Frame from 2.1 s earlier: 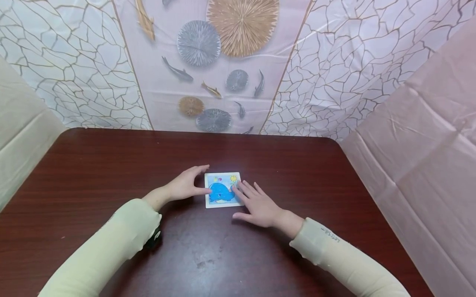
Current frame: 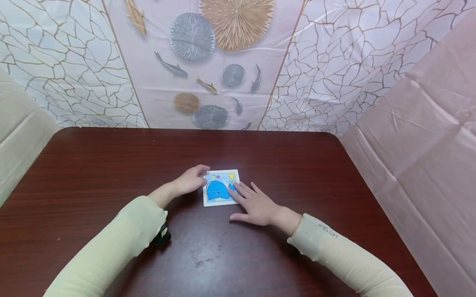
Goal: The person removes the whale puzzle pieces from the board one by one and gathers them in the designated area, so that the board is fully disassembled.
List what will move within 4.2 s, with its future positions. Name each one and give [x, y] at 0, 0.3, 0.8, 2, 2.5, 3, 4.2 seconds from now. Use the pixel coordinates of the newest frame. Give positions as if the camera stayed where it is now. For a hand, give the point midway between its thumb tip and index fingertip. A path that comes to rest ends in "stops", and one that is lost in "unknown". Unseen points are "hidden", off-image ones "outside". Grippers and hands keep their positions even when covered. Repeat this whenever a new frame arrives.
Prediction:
pale blue corner puzzle piece: [210, 177] [210, 177] [210, 177] [210, 177] [210, 176] [211, 175] [165, 168]
left hand: [214, 174] [214, 174] [210, 182] [213, 174] [212, 175] [213, 172] [170, 164]

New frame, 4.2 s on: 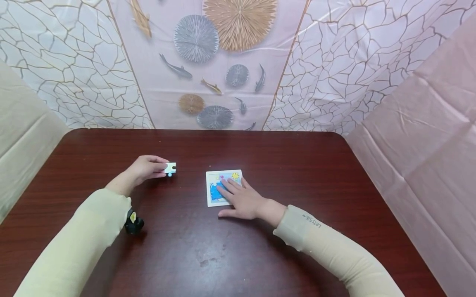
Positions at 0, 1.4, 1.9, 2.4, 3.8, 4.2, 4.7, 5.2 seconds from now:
pale blue corner puzzle piece: [170, 168] [160, 178] stops
left hand: [175, 164] [164, 173] [184, 165] [209, 168] [225, 172] stops

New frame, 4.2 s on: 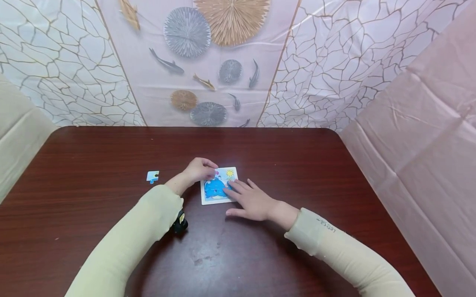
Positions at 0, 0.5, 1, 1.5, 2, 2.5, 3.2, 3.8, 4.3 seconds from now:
puzzle piece with pink spot: [219, 173] [220, 173] [218, 171] [205, 170] [193, 167] [178, 169] [167, 173] stops
left hand: [222, 170] [222, 170] [220, 169] [207, 167] [195, 164] [181, 165] [170, 169] [167, 165] [180, 163]

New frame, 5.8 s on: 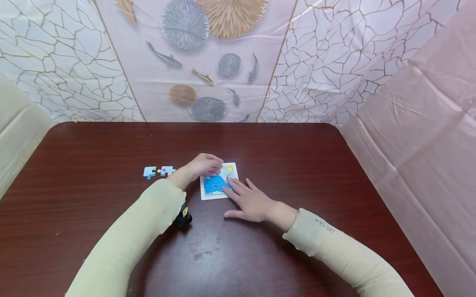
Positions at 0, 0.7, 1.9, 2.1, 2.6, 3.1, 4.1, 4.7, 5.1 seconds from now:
puzzle piece with yellow sun: [230, 169] [230, 169] [230, 169] [230, 169] [230, 169] [230, 168] [229, 165] [223, 162] [213, 159]
left hand: [228, 162] [226, 160] [226, 158] [227, 159] [227, 158] [228, 160] [230, 161] [224, 159] [215, 156]

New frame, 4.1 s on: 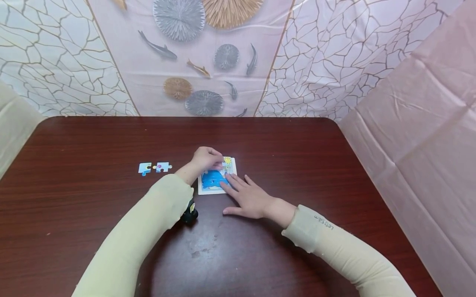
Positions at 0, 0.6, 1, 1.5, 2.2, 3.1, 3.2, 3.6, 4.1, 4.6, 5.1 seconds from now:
puzzle piece with yellow sun: [227, 161] [220, 158] [210, 155] [198, 154] [185, 158] [180, 163] [181, 163] [181, 164] [181, 164] hidden hidden
left hand: [228, 157] [222, 155] [212, 152] [200, 150] [187, 154] [183, 159] [183, 160] [181, 157] [189, 148] [206, 164] [210, 166]

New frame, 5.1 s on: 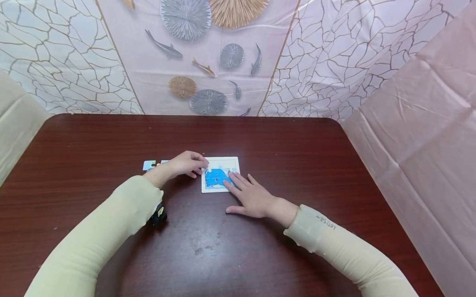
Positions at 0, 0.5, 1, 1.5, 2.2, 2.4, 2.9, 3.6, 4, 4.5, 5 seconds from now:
blue whale-head puzzle piece: [209, 174] [209, 174] [209, 174] [210, 175] [209, 176] [209, 176] [209, 175] [210, 175] [210, 175] [209, 172] [200, 169]

